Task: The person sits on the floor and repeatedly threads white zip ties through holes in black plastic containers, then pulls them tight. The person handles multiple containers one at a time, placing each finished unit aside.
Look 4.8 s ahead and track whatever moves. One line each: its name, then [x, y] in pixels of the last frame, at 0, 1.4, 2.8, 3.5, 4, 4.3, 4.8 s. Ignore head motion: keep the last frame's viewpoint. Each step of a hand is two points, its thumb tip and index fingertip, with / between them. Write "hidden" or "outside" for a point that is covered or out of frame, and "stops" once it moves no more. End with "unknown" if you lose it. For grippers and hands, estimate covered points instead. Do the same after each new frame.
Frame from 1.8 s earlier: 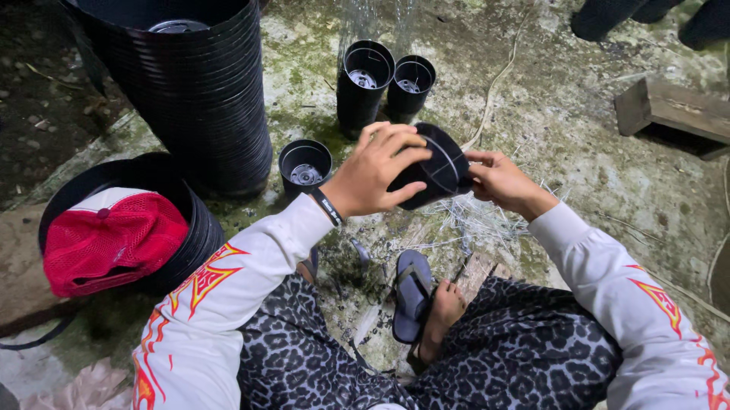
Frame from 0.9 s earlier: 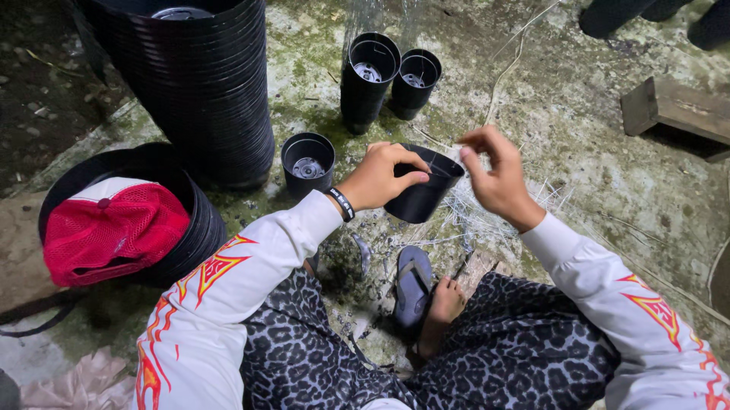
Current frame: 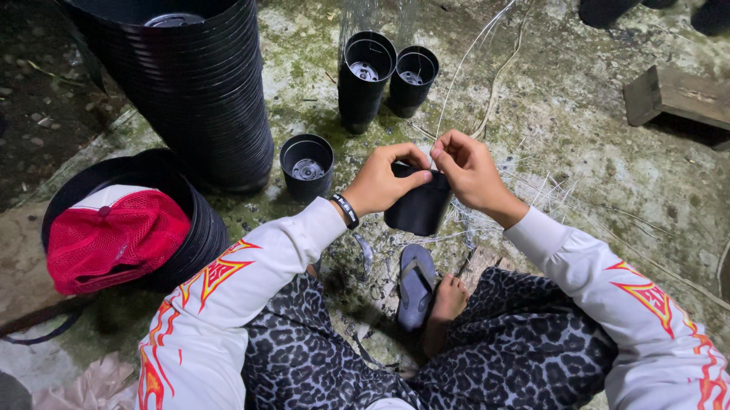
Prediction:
small black plastic pot: [419, 202] [412, 187] [434, 133] [420, 154] [405, 153] [398, 166] [426, 165]
left hand: [428, 176]/[424, 169] [417, 163]/[415, 157] [413, 151]/[398, 131] [405, 170]/[393, 113] [392, 159]/[391, 148] [416, 173]/[412, 166] [428, 189]/[422, 174]
right hand: [433, 150]/[436, 156] [432, 176]/[431, 166] [415, 177]/[421, 170] [448, 175]/[447, 167] [458, 161]/[465, 129] [414, 190]/[417, 151] [445, 200]/[426, 177]

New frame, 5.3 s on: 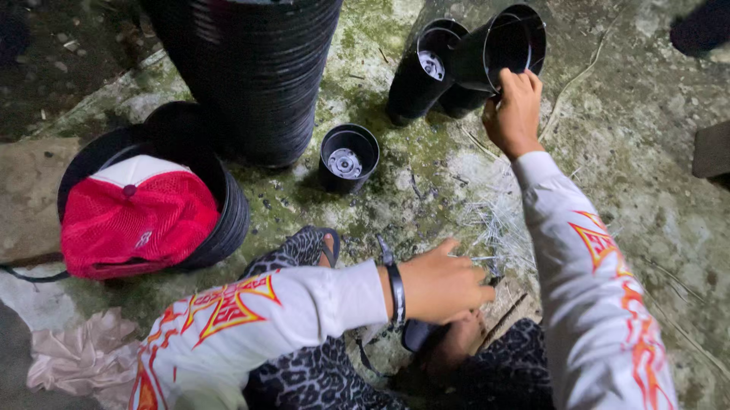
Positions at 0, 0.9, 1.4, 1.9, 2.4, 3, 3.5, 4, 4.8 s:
small black plastic pot: [500, 50] [445, 52] [455, 65] stops
thin white wire hanger strands: hidden hidden hidden hidden hidden hidden [512, 232] [640, 206] [669, 207]
left hand: [469, 319]/[477, 299] [458, 301]/[477, 267] [442, 287]/[461, 253] [446, 265]/[461, 234] [451, 265]/[465, 233] [449, 265]/[463, 232] [449, 262]/[463, 230] [443, 258]/[458, 226] [442, 262]/[459, 229]
right hand: [499, 98]/[498, 85] [439, 80]/[456, 69] [456, 239]/[458, 223] [477, 259]/[474, 249] [470, 259]/[471, 253] [476, 269]/[475, 261] [509, 249]/[505, 243] [696, 194]/[687, 191] outside/[727, 187]

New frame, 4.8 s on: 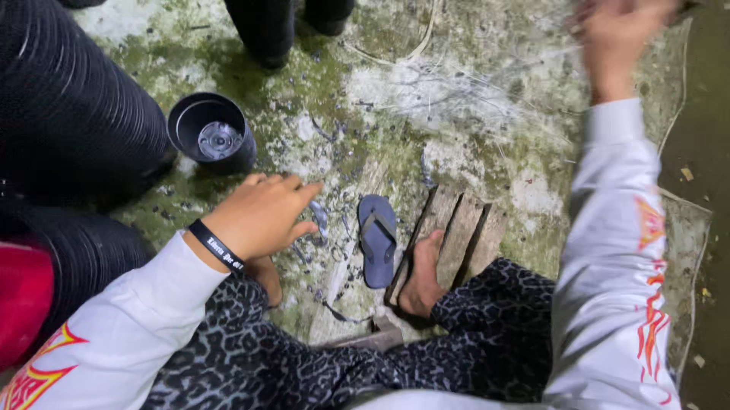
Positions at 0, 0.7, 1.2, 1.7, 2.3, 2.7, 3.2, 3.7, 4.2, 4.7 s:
thin white wire hanger strands: [536, 57] hidden hidden hidden [457, 72] [304, 114] [279, 94] [241, 92] [289, 103] [266, 67]
left hand: [314, 225]/[321, 180] [311, 221]/[315, 178] [317, 222]/[322, 179] [336, 231]/[340, 190] [345, 236]/[348, 196] [338, 139]/[373, 135] [345, 149]/[357, 131] [346, 149]/[355, 136] [315, 113]/[335, 96] [310, 88]/[321, 87]
right hand: outside/[582, 10] [563, 12]/[562, 21] [547, 14]/[548, 21] [521, 44]/[523, 50] [596, 25]/[577, 15] [369, 179]/[347, 163] [357, 158]/[355, 180] [367, 157]/[366, 176] [374, 158]/[362, 182] [371, 150]/[368, 179]

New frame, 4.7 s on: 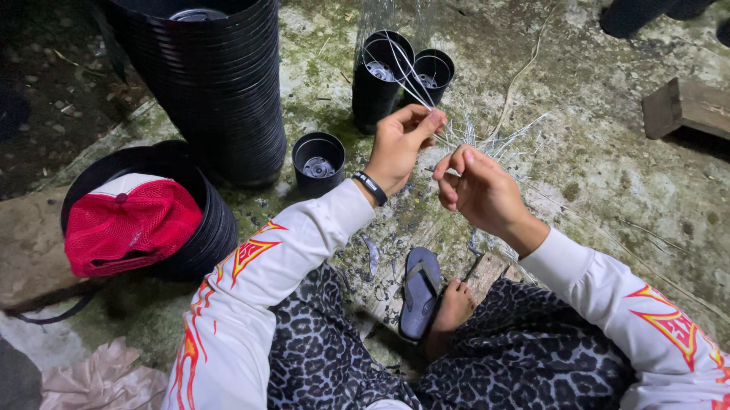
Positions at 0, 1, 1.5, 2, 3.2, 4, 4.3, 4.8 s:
thin white wire hanger strands: [420, 97] [453, 82] [436, 76] [429, 86] [409, 98] [414, 114] [412, 125] [416, 120]
left hand: [437, 115]/[442, 117] [429, 37]/[437, 34] [401, 27]/[409, 26] [388, 33]/[397, 34] [338, 26]/[347, 27] [343, 21]/[354, 24] [329, 18]/[337, 33] [317, 26]/[327, 42]
right hand: [470, 151]/[463, 169] [491, 127]/[488, 151] [483, 129]/[483, 154] [476, 142]/[481, 163] [479, 181]/[493, 186] [492, 178]/[481, 173] [482, 181]/[470, 172] [496, 165]/[489, 164]

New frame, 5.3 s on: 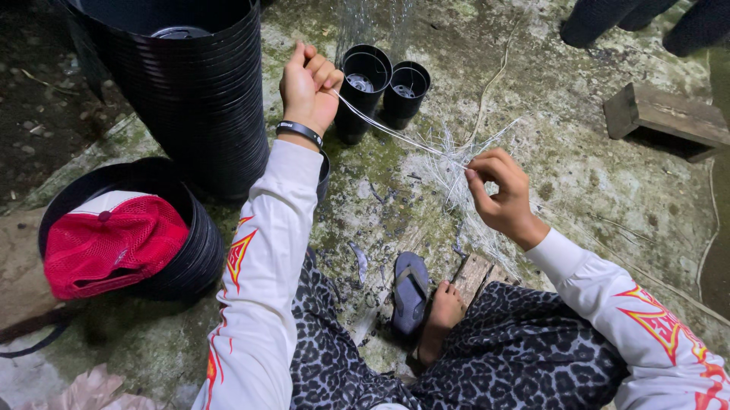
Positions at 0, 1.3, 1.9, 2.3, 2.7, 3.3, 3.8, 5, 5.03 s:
thin white wire hanger strands: [397, 134] [403, 130] [445, 206] [403, 219] [399, 223] [414, 205] [410, 185] [404, 178] [415, 182]
left hand: [296, 41]/[308, 54] [354, 96]/[347, 113] [321, 180]/[311, 205] [268, 167]/[255, 191] [279, 203]/[267, 233] [292, 173]/[289, 205] [294, 142]/[289, 169] [275, 114]/[329, 141] [269, 108]/[326, 130]
right hand: [468, 172]/[468, 171] [510, 184]/[523, 185] [554, 218]/[574, 220] [517, 255]/[544, 271] [529, 226]/[550, 247] [539, 216]/[532, 217] [522, 224]/[527, 219] [530, 189]/[535, 192] [529, 191]/[534, 192]

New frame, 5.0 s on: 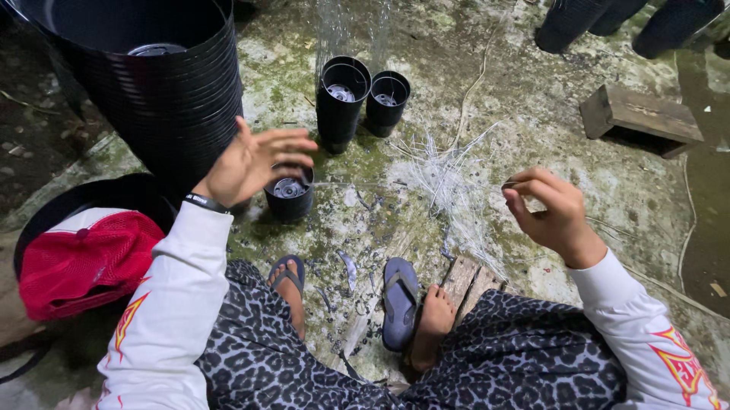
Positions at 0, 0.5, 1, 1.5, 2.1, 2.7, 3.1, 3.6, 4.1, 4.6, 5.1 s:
thin white wire hanger strands: [394, 187] [429, 216] [434, 214] [433, 203] [422, 189] [420, 187] [417, 185] [379, 141] [383, 171] [395, 175] [410, 172]
left hand: [241, 120]/[302, 140] [397, 225]/[410, 221] [409, 224]/[420, 231] [413, 210]/[423, 209] [414, 197]/[423, 193] [415, 194]/[414, 188] [412, 192]/[411, 187] [374, 163]/[370, 159] [380, 173]/[378, 166] [392, 178]/[391, 172] [399, 177]/[403, 168]
right hand: [504, 190]/[509, 191] [448, 227]/[449, 218] [449, 207]/[450, 200] [446, 185]/[449, 172] [423, 190]/[429, 189] [424, 190]/[428, 190] [419, 188]/[424, 187] [377, 161]/[386, 155] [383, 173]/[388, 174] [396, 171]/[398, 177] [415, 163]/[415, 169]

